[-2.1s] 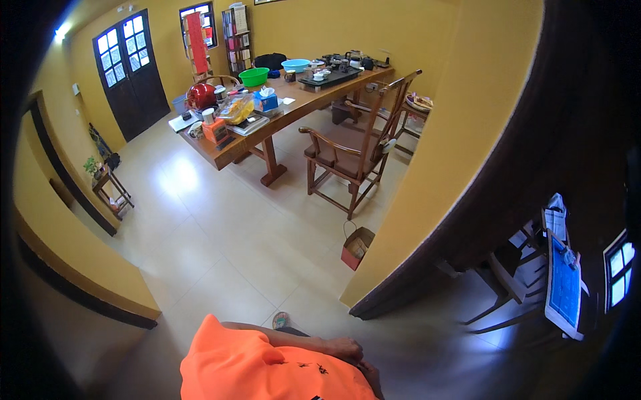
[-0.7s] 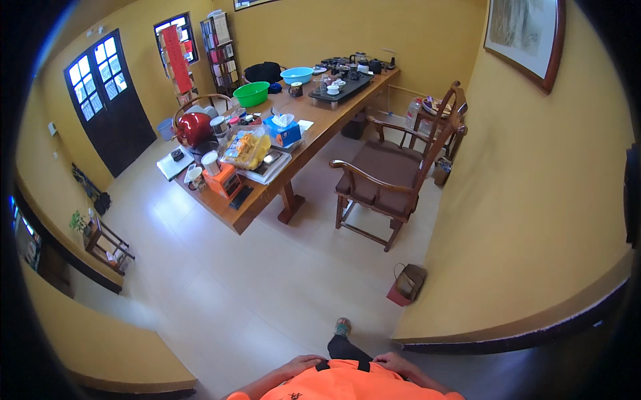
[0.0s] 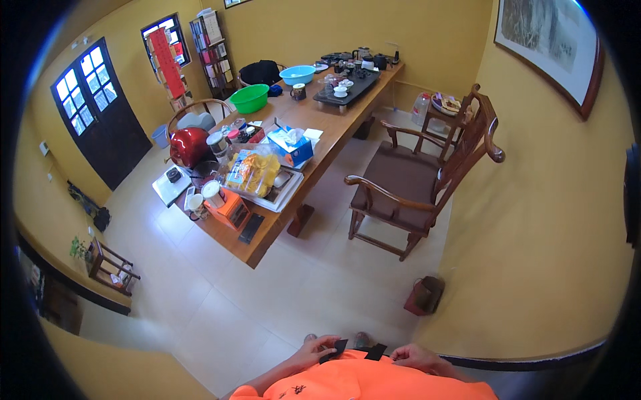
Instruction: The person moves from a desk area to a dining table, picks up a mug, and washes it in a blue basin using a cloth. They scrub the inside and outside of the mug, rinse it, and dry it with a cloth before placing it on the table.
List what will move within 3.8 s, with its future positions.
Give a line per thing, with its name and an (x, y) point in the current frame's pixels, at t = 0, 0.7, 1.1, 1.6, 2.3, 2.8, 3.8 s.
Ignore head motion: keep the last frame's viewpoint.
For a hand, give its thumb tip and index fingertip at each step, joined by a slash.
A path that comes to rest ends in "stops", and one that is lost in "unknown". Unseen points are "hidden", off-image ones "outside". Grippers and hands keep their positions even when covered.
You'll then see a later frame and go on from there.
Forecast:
left hand: (333, 350)/(340, 340) (307, 337)/(310, 340) (319, 340)/(319, 341) (332, 334)/(331, 335) (336, 333)/(337, 335) (320, 346)/(318, 346) (193, 329)/(196, 330)
right hand: (391, 363)/(390, 364) (357, 349)/(356, 344) (373, 347)/(371, 342) (385, 339)/(381, 337) (387, 339)/(382, 337) (372, 334)/(369, 334) (198, 230)/(205, 228)

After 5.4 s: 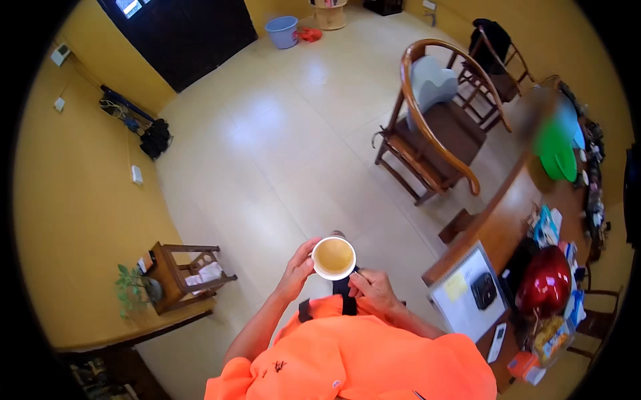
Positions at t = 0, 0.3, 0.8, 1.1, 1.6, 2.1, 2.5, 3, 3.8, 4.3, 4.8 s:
floral mug with blue handle: (334, 258) (299, 134) (284, 45) (295, 20) (285, 5) (287, 13) (283, 13) (285, 7) outside outside outside
left hand: (313, 259)/(318, 239) (291, 139)/(293, 131) (277, 43)/(284, 48) (267, 25)/(274, 29) (245, 26)/(250, 28) (226, 31)/(229, 33) (229, 29)/(232, 31) (230, 23)/(233, 25) outside outside outside/(376, 2)
right hand: (355, 272)/(353, 284) (321, 153)/(326, 158) (295, 47)/(294, 53) (300, 15)/(299, 21) outside/(288, 1) (280, 7)/(286, 9) (279, 9)/(281, 10) (278, 7)/(280, 9) outside outside outside

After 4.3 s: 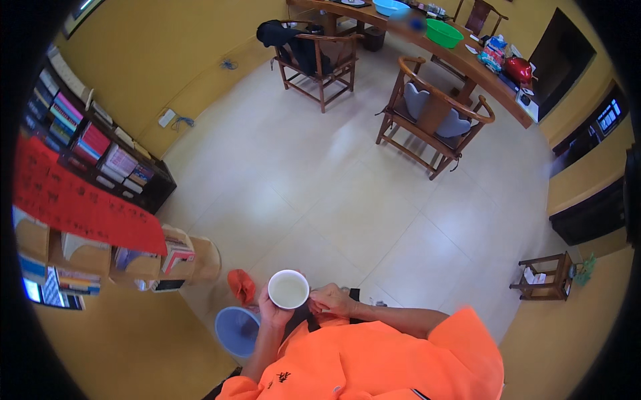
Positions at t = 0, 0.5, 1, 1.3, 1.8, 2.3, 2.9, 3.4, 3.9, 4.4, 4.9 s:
floral mug with blue handle: (288, 290) (326, 133) (352, 51) (363, 25) (379, 9) (383, 3) (385, 9) (389, 18) (388, 13) stops
left hand: (267, 280)/(286, 272) (312, 126)/(330, 127) (338, 46)/(353, 50) (350, 23)/(365, 29) (369, 6)/(380, 11) outside/(383, 1) (388, 6)/(380, 5) (391, 13)/(385, 19) (389, 8)/(386, 14) (386, 7)/(383, 14) (384, 8)/(383, 13)
right hand: (312, 294)/(325, 307) (342, 140)/(346, 153) (362, 54)/(361, 62) (370, 26)/(368, 32) (383, 7)/(379, 13) (398, 4)/(395, 6) (403, 8)/(403, 8) (397, 20)/(399, 19) (398, 16)/(400, 14) stops

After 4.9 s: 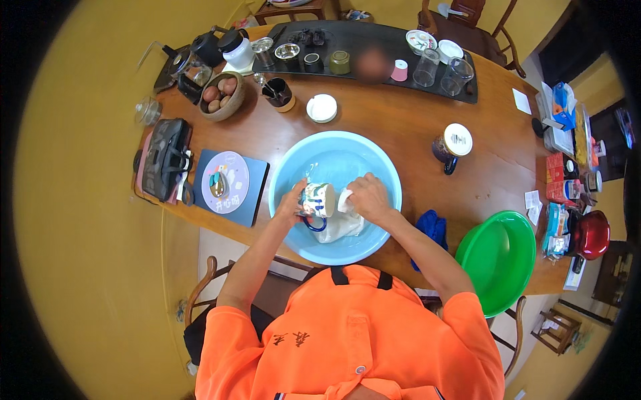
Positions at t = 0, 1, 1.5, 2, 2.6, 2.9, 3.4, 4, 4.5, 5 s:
floral mug with blue handle: (317, 200) (330, 206) (339, 196) (339, 196) (338, 202) (338, 201) (335, 206) stops
white washcloth: (343, 217) (336, 232) (344, 228) (332, 220) (335, 224) (329, 222) (339, 230) (330, 231) (331, 228) (337, 232)
left hand: (305, 179)/(313, 191) (327, 180)/(335, 194) (332, 176)/(334, 178) (334, 167)/(341, 179) (334, 187)/(334, 185) (331, 175)/(334, 171) (322, 187)/(334, 189) (325, 187)/(332, 191) (323, 182)/(333, 186) (324, 184)/(336, 187)
right hand: (354, 195)/(353, 191) (353, 222)/(337, 210) (340, 216)/(329, 196) (345, 219)/(336, 209) (346, 227)/(331, 213) (345, 223)/(331, 213) (349, 238)/(339, 224) (345, 233)/(335, 224) (341, 226)/(332, 207) (334, 229)/(323, 210)

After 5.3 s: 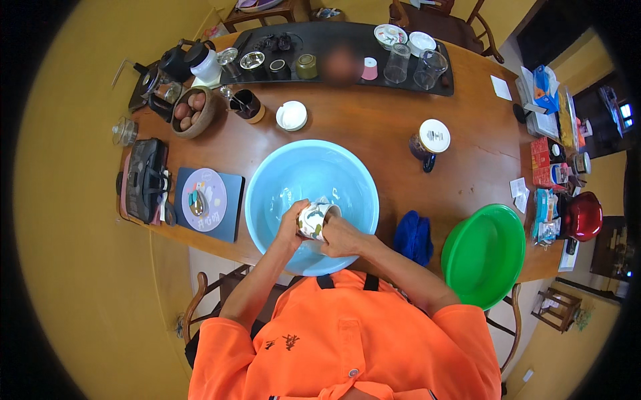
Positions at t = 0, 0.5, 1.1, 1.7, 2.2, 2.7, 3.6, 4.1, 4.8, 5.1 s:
floral mug with blue handle: (317, 221) (310, 217) (306, 205) (315, 215) (316, 213) (317, 209) (314, 212) (319, 226) (321, 215) (315, 213)
left hand: (304, 200)/(315, 205) (297, 197)/(304, 198) (295, 189)/(290, 187) (303, 191)/(315, 199) (307, 198)/(309, 187) (306, 182)/(313, 177) (299, 194)/(309, 189) (310, 205)/(318, 206) (315, 200)/(316, 188) (309, 195)/(310, 186)
right hand: (323, 242)/(311, 224) (315, 245)/(302, 227) (333, 216)/(326, 207) (327, 239)/(320, 228) (321, 237)/(310, 226) (324, 233)/(311, 222) (320, 243)/(303, 229) (317, 245)/(302, 227) (326, 240)/(315, 226) (325, 244)/(307, 225)

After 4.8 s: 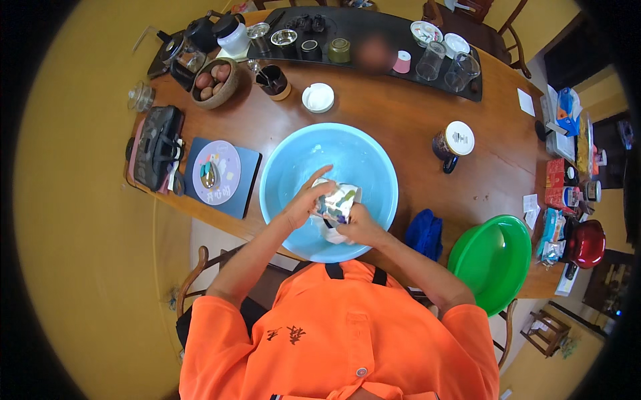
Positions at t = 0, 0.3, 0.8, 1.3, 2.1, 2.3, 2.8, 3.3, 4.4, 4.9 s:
floral mug with blue handle: (337, 201) (331, 198) (334, 190) (315, 194) (327, 202) (332, 201) (329, 193) (333, 199) (330, 204) (320, 193)
left hand: (333, 185)/(334, 173) (328, 179)/(329, 170) (328, 185)/(325, 163) (308, 174)/(316, 181) (324, 176)/(334, 186) (329, 177)/(337, 187) (326, 185)/(323, 168) (329, 184)/(333, 172) (325, 185)/(329, 184) (324, 185)/(315, 171)
right hand: (339, 227)/(329, 211) (337, 231)/(321, 209) (340, 213)/(332, 203) (348, 211)/(335, 201) (342, 223)/(330, 215) (344, 220)/(334, 211) (336, 228)/(322, 209) (339, 226)/(325, 212) (336, 218)/(324, 205) (348, 220)/(337, 212)

